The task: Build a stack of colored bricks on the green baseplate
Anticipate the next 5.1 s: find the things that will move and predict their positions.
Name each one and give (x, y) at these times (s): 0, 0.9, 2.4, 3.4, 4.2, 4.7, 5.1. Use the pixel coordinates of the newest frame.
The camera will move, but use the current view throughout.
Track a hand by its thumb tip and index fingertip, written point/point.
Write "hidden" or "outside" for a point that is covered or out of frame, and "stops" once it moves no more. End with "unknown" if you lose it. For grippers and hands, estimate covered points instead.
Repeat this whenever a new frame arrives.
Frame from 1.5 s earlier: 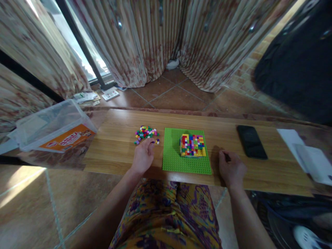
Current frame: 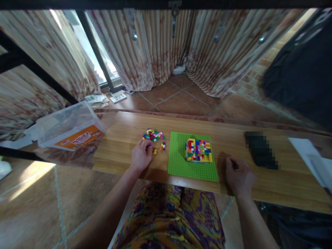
small pale brick: hidden hidden hidden hidden hidden (160, 146) (186, 151)
left hand: (150, 146)/(153, 145) (149, 144)/(151, 140) (151, 148)/(154, 148) (148, 142)/(151, 139) (150, 143)/(150, 143) (163, 150)/(164, 147) (185, 153)/(190, 154)

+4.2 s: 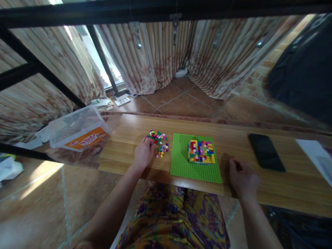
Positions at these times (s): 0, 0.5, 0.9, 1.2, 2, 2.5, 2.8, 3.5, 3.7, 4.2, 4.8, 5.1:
small pale brick: hidden (163, 147) (189, 152) (192, 149) (195, 150) (196, 149) (194, 151) hidden hidden hidden hidden hidden
small pink brick: hidden hidden (157, 155) (157, 155) (157, 155) (157, 155) (157, 155) (157, 155) (158, 155) (169, 153) (194, 150) (197, 147)
left hand: (154, 145)/(154, 145) (166, 151)/(167, 148) (188, 154)/(193, 155) (190, 150)/(193, 151) (198, 151)/(192, 148) (198, 150)/(192, 149) (186, 167)/(185, 164) (154, 164)/(157, 158) (157, 159)/(160, 157) (168, 157)/(172, 157) (192, 152)/(196, 154) (197, 150)/(199, 152)

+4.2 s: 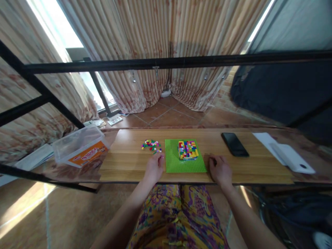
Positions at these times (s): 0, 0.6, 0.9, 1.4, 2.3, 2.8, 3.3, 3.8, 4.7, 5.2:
pile of small colored bricks: (151, 146) (151, 146) (151, 146) (151, 146) (151, 146) (151, 146) (156, 151) (158, 148) (161, 156) (158, 152)
small pink brick: (163, 156) (181, 150) (183, 148) (184, 149) (183, 151) (183, 150) hidden hidden hidden hidden
small green brick: hidden hidden hidden hidden hidden hidden hidden hidden (163, 147) (178, 151)
left hand: (162, 159)/(165, 159) (180, 151)/(184, 153) (184, 150)/(186, 151) (184, 150)/(186, 152) (184, 153)/(186, 154) (185, 156)/(187, 153) (157, 143)/(149, 137) (166, 151)/(162, 145) (161, 144)/(163, 145) (178, 153)/(180, 153)

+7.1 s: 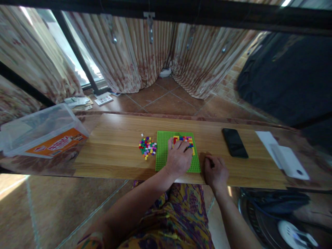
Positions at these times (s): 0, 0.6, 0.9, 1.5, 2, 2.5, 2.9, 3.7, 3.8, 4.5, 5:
small white brick: (142, 135) (142, 135) (141, 135) (146, 137) (184, 149) (186, 147) (185, 147) hidden hidden hidden hidden
left hand: (192, 153)/(192, 154) (160, 142)/(162, 137) (135, 137)/(141, 132) (145, 137)/(148, 139) (186, 151)/(187, 153) stops

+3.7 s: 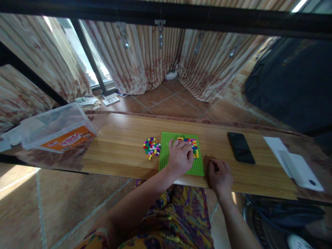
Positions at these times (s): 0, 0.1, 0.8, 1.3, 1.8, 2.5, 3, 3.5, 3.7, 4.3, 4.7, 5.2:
small white brick: hidden hidden hidden (159, 145) (159, 145) (159, 145) (159, 146) (171, 151) (179, 151) (188, 153) (189, 152) (190, 151)
left hand: (192, 151)/(193, 154) (191, 151)/(193, 154) (193, 152)/(193, 154) (192, 152)/(192, 154) (192, 152)/(193, 152) (153, 149)/(155, 148) (157, 154)/(160, 153) (170, 152)/(173, 153) (179, 154)/(180, 154) (189, 154)/(189, 155) (190, 152)/(191, 153) (191, 152)/(191, 155)

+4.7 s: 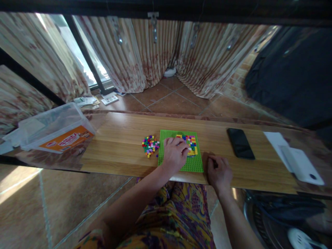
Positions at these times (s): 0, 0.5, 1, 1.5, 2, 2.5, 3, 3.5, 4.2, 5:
small yellow brick: (149, 156) (149, 156) (149, 156) (149, 156) (149, 156) (149, 156) (149, 156) (149, 156) (149, 156) (180, 153)
left hand: (189, 149)/(189, 150) (189, 149)/(189, 152) (188, 150)/(189, 152) (189, 150)/(190, 151) (189, 151)/(190, 151) (189, 151)/(190, 151) (190, 152)/(189, 152) (179, 156)/(184, 148) (150, 159)/(150, 155) (178, 155)/(184, 154)

